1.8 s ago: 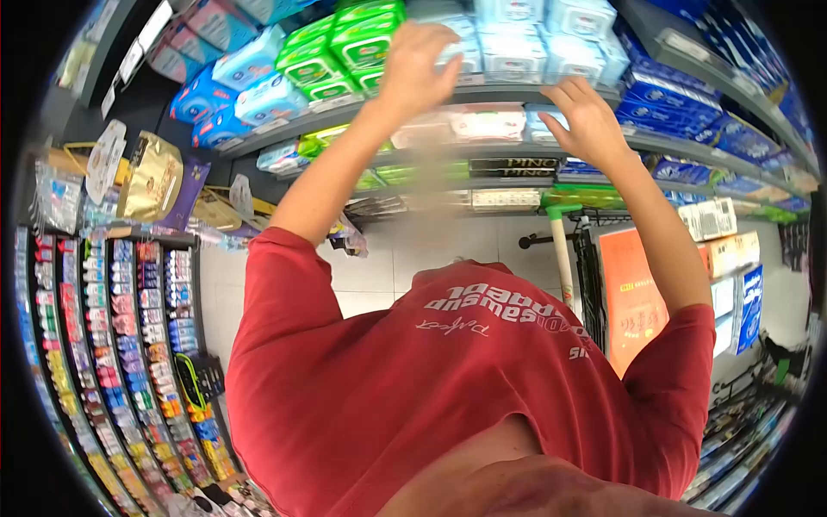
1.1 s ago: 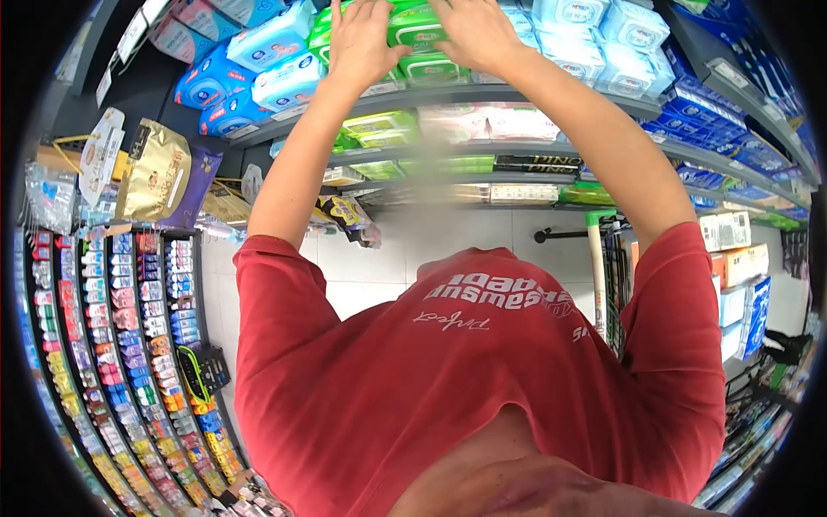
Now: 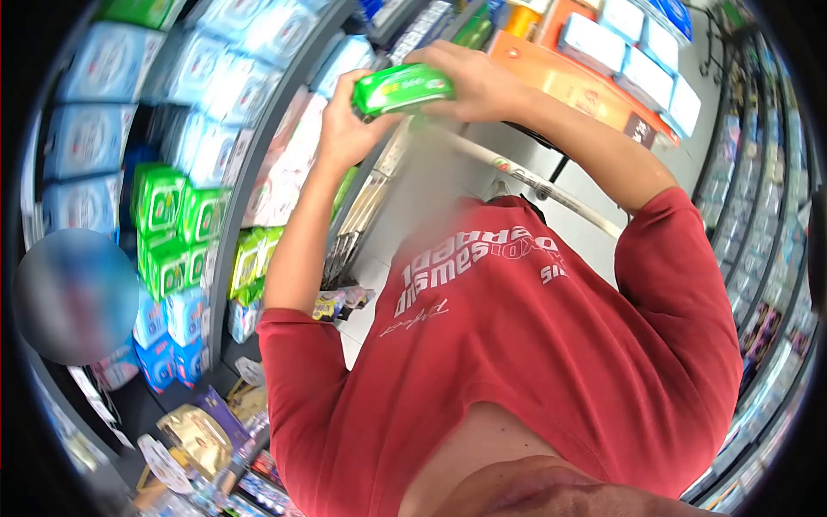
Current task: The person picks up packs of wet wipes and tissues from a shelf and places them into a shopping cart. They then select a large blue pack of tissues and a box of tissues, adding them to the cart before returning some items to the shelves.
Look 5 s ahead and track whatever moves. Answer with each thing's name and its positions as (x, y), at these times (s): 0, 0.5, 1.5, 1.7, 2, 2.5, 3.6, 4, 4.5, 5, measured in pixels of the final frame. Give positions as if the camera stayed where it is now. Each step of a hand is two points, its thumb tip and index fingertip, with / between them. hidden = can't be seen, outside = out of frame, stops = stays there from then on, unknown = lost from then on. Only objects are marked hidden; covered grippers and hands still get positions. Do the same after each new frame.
green wet wipes pack: (402, 89) (615, 106) (639, 137) stops
green wet wipes pack: hidden hidden hidden hidden hidden (149, 207) (154, 235) (144, 232) (197, 155) (522, 81)
left hand: (398, 111)/(369, 72) (605, 110)/(594, 77) (622, 154)/(616, 162) (619, 157)/(610, 165) (577, 133)/(568, 130) (311, 78)/(302, 64) (159, 230)/(134, 225) (163, 226)/(135, 222) (223, 151)/(186, 148) (501, 109)/(480, 79)
right hand: (428, 103)/(409, 62) (618, 110)/(632, 95) (629, 111)/(636, 105) (635, 107)/(640, 105) (621, 81)/(622, 80) (432, 51)/(433, 48) (163, 192)/(147, 186) (170, 194)/(144, 190) (239, 124)/(210, 107) (522, 102)/(523, 58)

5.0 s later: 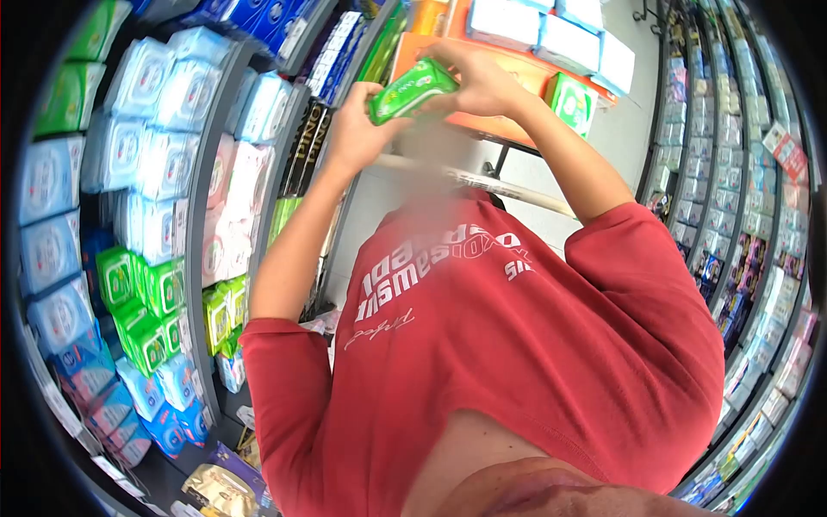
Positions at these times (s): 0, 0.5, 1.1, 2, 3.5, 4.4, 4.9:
green wet wipes pack: (412, 92) (527, 93) (523, 93) (524, 103) stops
green wet wipes pack: hidden hidden hidden (134, 314) (150, 373) (294, 154) (453, 76)
left hand: (410, 120)/(383, 93) (524, 103)/(511, 98) (507, 106)/(490, 102) (162, 272)/(145, 272) (162, 378)/(142, 386) (300, 178)/(265, 153) (448, 86)/(443, 85)
right hand: (430, 106)/(422, 59) (526, 88)/(529, 59) (516, 72)/(517, 53) (254, 189)/(242, 175) (154, 354)/(133, 364) (320, 164)/(295, 126) (450, 64)/(455, 41)

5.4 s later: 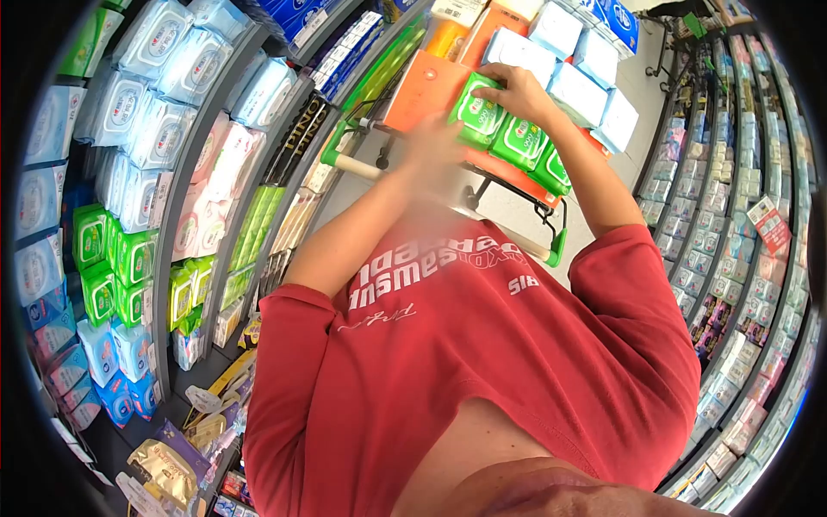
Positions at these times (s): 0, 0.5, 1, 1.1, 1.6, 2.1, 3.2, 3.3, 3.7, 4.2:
green wet wipes pack: (90, 235) (90, 235) (90, 235) (90, 235) (105, 288) (107, 283) (180, 181) (226, 132) (390, 82) (428, 88)
left hand: (463, 132)/(453, 117) (449, 132)/(434, 119) (208, 176)/(194, 161) (160, 204)/(144, 195) (97, 325)/(79, 316) (102, 324)/(86, 311) (177, 210)/(142, 200) (222, 168)/(186, 149) (375, 91)/(376, 93) (417, 101)/(414, 100)
right hand: (477, 94)/(481, 74) (473, 87)/(476, 69) (316, 104)/(309, 87) (266, 131)/(256, 117) (110, 281)/(95, 282) (96, 291)/(79, 294) (191, 182)/(146, 175) (241, 141)/(198, 114) (382, 63)/(387, 40) (422, 70)/(421, 49)

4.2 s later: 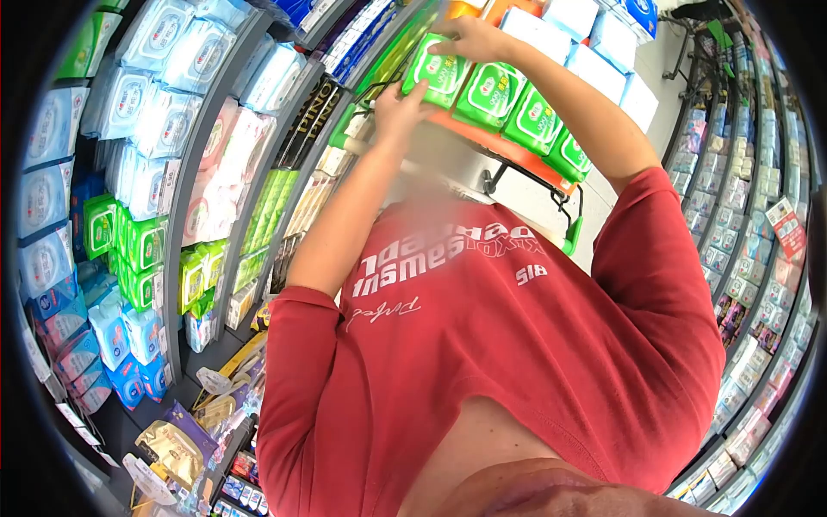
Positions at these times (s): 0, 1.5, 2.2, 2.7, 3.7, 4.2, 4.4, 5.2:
green wet wipes pack: (438, 70) (433, 90) (433, 90) (433, 90) (433, 90) (433, 90) (433, 90) (385, 149)
left hand: (426, 82)/(424, 81) outside outside outside (320, 295)/(322, 301) (310, 265)/(306, 263) (296, 249)/(293, 242) (305, 195)/(291, 183)
right hand: (431, 51)/(430, 30) (382, 180)/(384, 153) (380, 178)/(384, 153) (383, 180)/(387, 154) (372, 183)/(372, 154) (364, 197)/(355, 176) (355, 210)/(350, 191) (399, 167)/(378, 135)

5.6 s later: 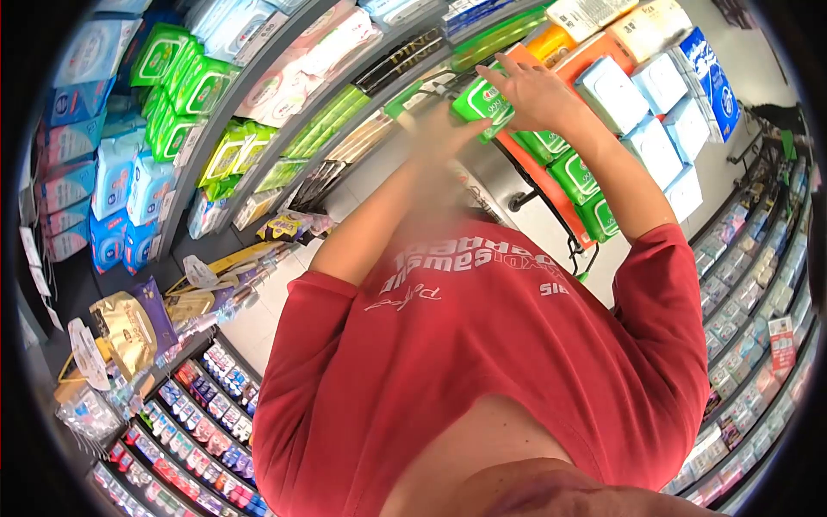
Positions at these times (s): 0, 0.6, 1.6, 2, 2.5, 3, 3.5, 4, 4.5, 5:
green wet wipes pack: (543, 143) (543, 143) (543, 143) (543, 143) (543, 143) (543, 143) (543, 143) (553, 128) (537, 121) (392, 66)
green wet wipes pack: (483, 103) (445, 103) (154, 106) (159, 109) (161, 103) (140, 118) stops
left hand: (486, 125)/(460, 106) (442, 99)/(428, 88) (129, 139)/(114, 127) (135, 139)/(121, 128) (133, 134)/(123, 126) (254, 119)/(250, 103) (468, 139)/(477, 103) (538, 149)/(529, 152) (524, 127)/(525, 136) (373, 85)/(373, 71)
right hand: (514, 127)/(482, 67) (468, 123)/(446, 60) (141, 118)/(123, 98) (143, 113)/(123, 90) (148, 109)/(131, 86) (303, 61)/(303, 51) (524, 86)/(534, 74) (581, 120)/(586, 110) (565, 99)/(575, 100) (417, 63)/(440, 44)

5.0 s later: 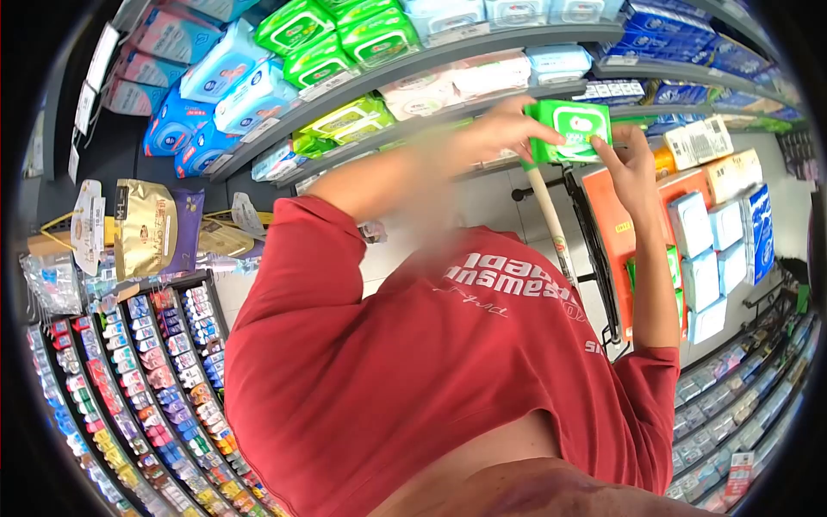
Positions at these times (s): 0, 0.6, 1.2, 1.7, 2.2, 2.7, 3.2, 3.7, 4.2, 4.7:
green wet wipes pack: (671, 269) (671, 269) (671, 269) (671, 269) (671, 269) (671, 269) (668, 282) (660, 253) (570, 156) (326, 52)
green wet wipes pack: (569, 131) outside (362, 6) outside outside outside outside outside hidden hidden
left hand: (560, 140)/(553, 125) outside (332, 5)/outside (331, 8)/outside (496, 103)/(502, 82) (618, 267)/(619, 247) (642, 286)/(628, 287) (642, 248)/(632, 252) (562, 166)/(551, 145) (338, 69)/(320, 22)
right hand: (594, 141)/(609, 133) outside outside outside (608, 116)/(611, 111) (683, 224)/(686, 220) (676, 266)/(678, 269) (669, 245)/(671, 241) (586, 161)/(595, 141) (362, 58)/(369, 10)

